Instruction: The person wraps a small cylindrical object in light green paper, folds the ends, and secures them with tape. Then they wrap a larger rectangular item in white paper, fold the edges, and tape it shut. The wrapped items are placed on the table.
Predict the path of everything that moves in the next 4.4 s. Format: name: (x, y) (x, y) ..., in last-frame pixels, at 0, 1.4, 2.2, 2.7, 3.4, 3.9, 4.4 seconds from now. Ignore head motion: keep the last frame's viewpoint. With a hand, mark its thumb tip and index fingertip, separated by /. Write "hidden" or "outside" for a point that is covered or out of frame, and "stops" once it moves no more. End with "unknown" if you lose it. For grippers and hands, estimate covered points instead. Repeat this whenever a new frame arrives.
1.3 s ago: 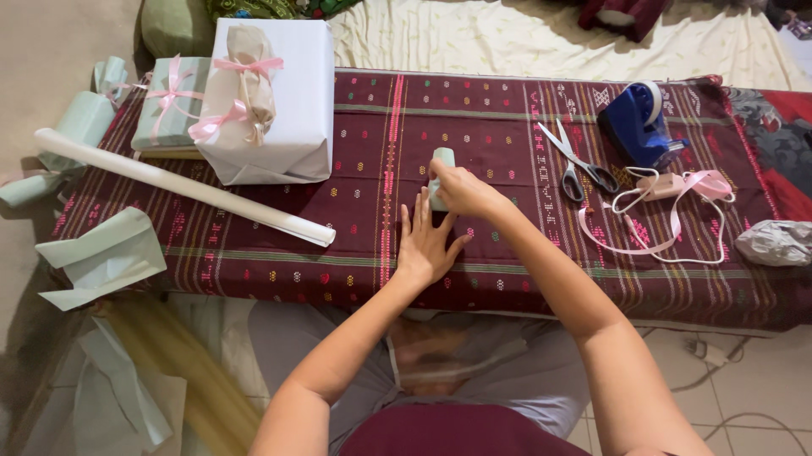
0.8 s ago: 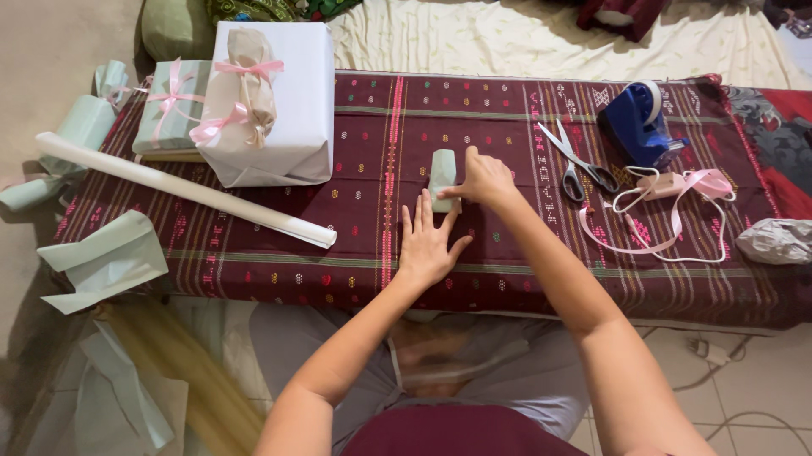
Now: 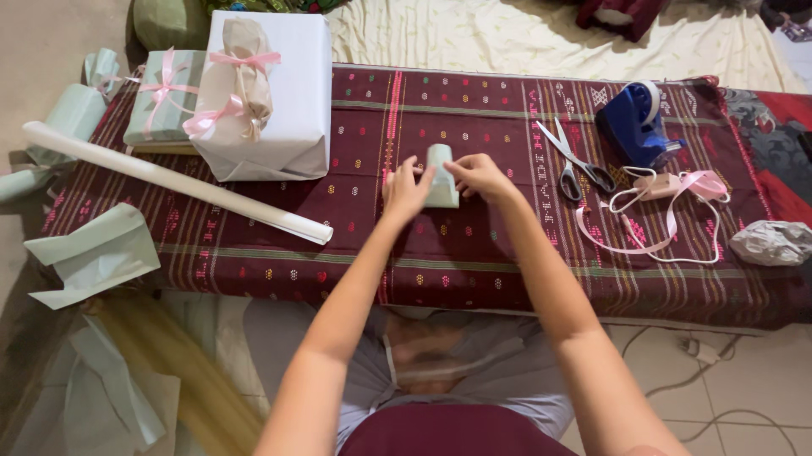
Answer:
small light green wrapped gift: (440, 176) (443, 198) (444, 213) stops
left hand: (434, 170)/(412, 158) (440, 184)/(439, 177) (426, 196)/(435, 190) (414, 209)/(431, 198) (435, 224)/(441, 198) (435, 227)/(444, 205) (436, 228)/(444, 204)
right hand: (446, 166)/(449, 172) (455, 185)/(453, 179) (461, 200)/(448, 194) (466, 197)/(452, 199) (459, 204)/(454, 195) (682, 107)/(683, 105) (663, 127)/(666, 123)

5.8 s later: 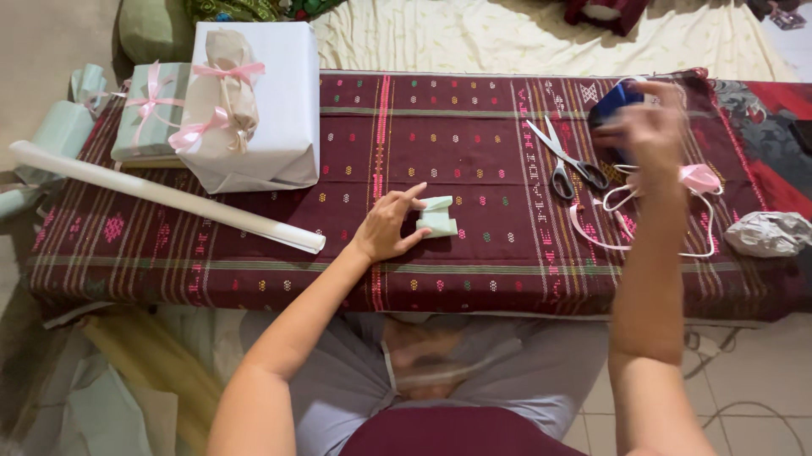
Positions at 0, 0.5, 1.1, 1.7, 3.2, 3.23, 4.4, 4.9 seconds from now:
left hand: (428, 230)/(422, 182) (430, 232)/(417, 175) (429, 231)/(427, 194) (430, 227)/(422, 208) stops
right hand: (625, 114)/(633, 90) (437, 194)/(424, 180) (437, 205)/(438, 192) (451, 203)/(460, 203) (673, 106)/(675, 106) (668, 109)/(671, 109) (656, 149)/(679, 139) (709, 145)/(738, 129)

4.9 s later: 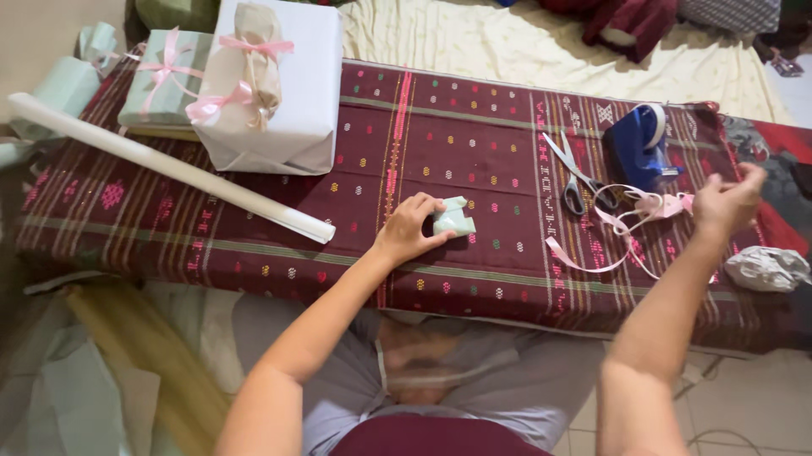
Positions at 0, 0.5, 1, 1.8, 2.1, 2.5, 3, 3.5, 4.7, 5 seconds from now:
small light green wrapped gift: (452, 218) (452, 219) (446, 221) (449, 221) (449, 219) (455, 218) (451, 211) (460, 210) (444, 174) (433, 172)
left hand: (452, 232)/(439, 208) (451, 230)/(440, 212) (449, 233)/(443, 195) (449, 233)/(437, 211) (448, 232)/(438, 209) (449, 231)/(438, 207) (452, 230)/(449, 203) (455, 198)/(442, 204) (444, 182)/(429, 171) (416, 160)/(399, 151)
right hand: (714, 177)/(743, 165) (457, 200)/(457, 180) (454, 205)/(464, 195) (457, 217)/(464, 202) (453, 219)/(472, 207) (460, 237)/(478, 219) (467, 233)/(465, 225) (476, 201)/(468, 191) (499, 199)/(500, 180) outside

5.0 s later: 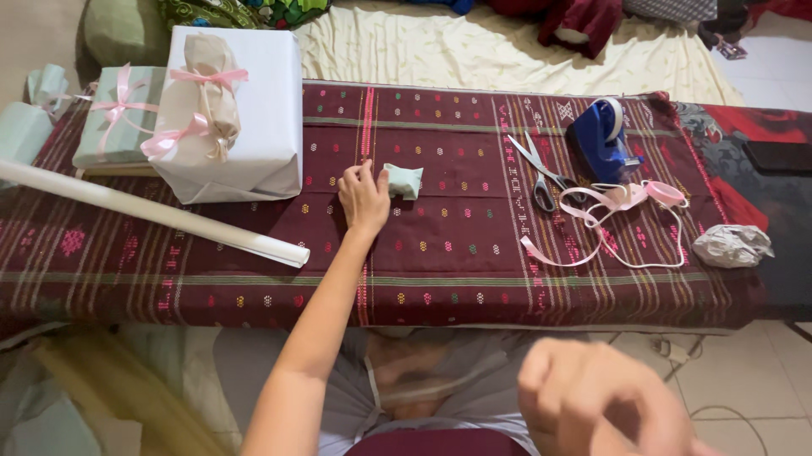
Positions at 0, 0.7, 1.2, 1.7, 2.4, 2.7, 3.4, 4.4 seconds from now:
small light green wrapped gift: (402, 181) (418, 172) (449, 163) (422, 163) (425, 164) (433, 178) (271, 48) (266, 81)
left hand: (385, 171)/(367, 163) (424, 189)/(407, 170) (440, 163)/(437, 156) (412, 154)/(413, 159) (420, 158)/(417, 150) (415, 160)/(419, 161) (293, 52)/(251, 11) (274, 114)/(278, 98)
right hand: (727, 450)/(633, 450) outside/(622, 451) (462, 149)/(460, 159) (439, 165)/(450, 160) (436, 178)/(442, 163) (468, 163)/(448, 163) (430, 204)/(434, 196) (426, 207)/(423, 207)

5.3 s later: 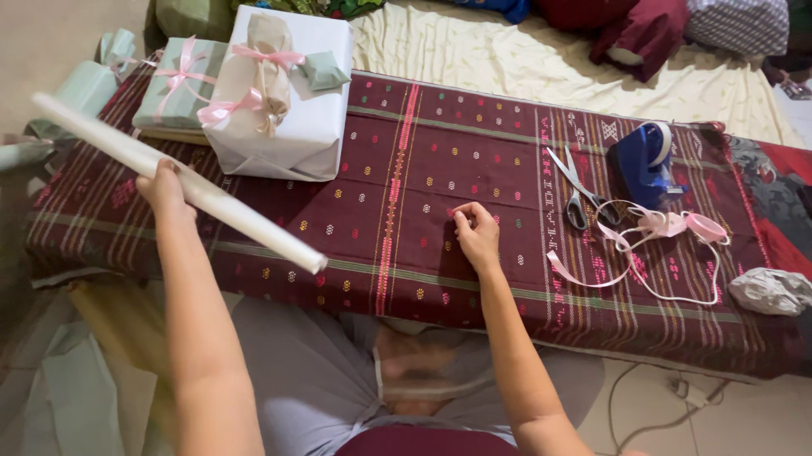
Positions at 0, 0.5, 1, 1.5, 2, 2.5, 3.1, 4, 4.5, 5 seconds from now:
white paper roll: (179, 181) (116, 154) (130, 208) (97, 170) (49, 222) (130, 209) stops
yellow wrapping paper with green offcut: (127, 332) (127, 332) (127, 332) (127, 332) (127, 332) (127, 332) (111, 351) outside (49, 247) outside
creased off-white paper sheet: hidden hidden hidden hidden hidden hidden hidden hidden (159, 18) (262, 40)
left hand: (179, 162)/(153, 165) (142, 161)/(67, 126) (148, 204)/(122, 189) (150, 137)/(112, 131) (112, 185)/(85, 175) (13, 252)/outside (133, 348)/(102, 352) outside outside outside
right hand: (457, 213)/(455, 213) (458, 214)/(456, 213) (402, 197)/(402, 188) (202, 116)/(207, 84) (122, 174)/(113, 135) (105, 214)/(90, 175) (111, 234)/(95, 199) (99, 232)/(101, 243) (160, 60)/(156, 23) outside

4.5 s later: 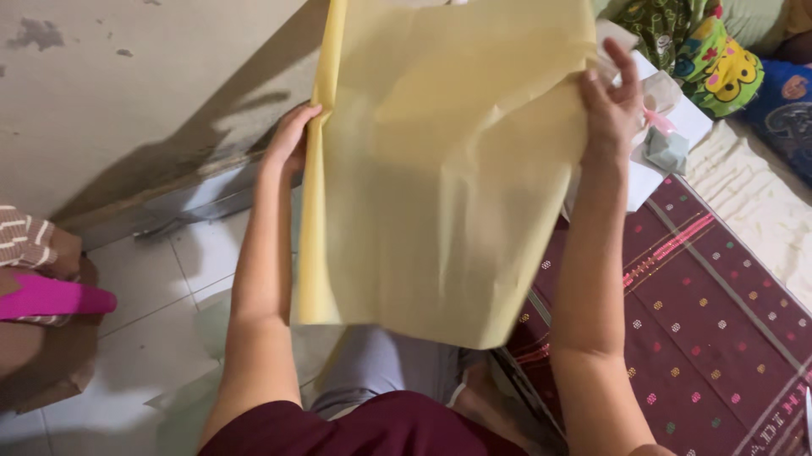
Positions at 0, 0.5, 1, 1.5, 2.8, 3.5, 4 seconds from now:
yellow wrapping paper with green offcut: (438, 165) (344, 136) (336, 48) (450, 96) (775, 219) stops
creased off-white paper sheet: (615, 44) (677, 120) (760, 261) (668, 304) (656, 356) (667, 356) (667, 365)
left hand: (318, 108)/(333, 111) (239, 15)/(232, 26) (466, 53)/(465, 45) (499, 54)/(509, 31) (681, 314)/(678, 267) (655, 346)/(663, 304) (634, 315)/(626, 266)
right hand: (584, 75)/(609, 47) (793, 102)/outside outside (770, 364)/(811, 349) (684, 334)/(722, 337) (657, 396)/(698, 386) outside

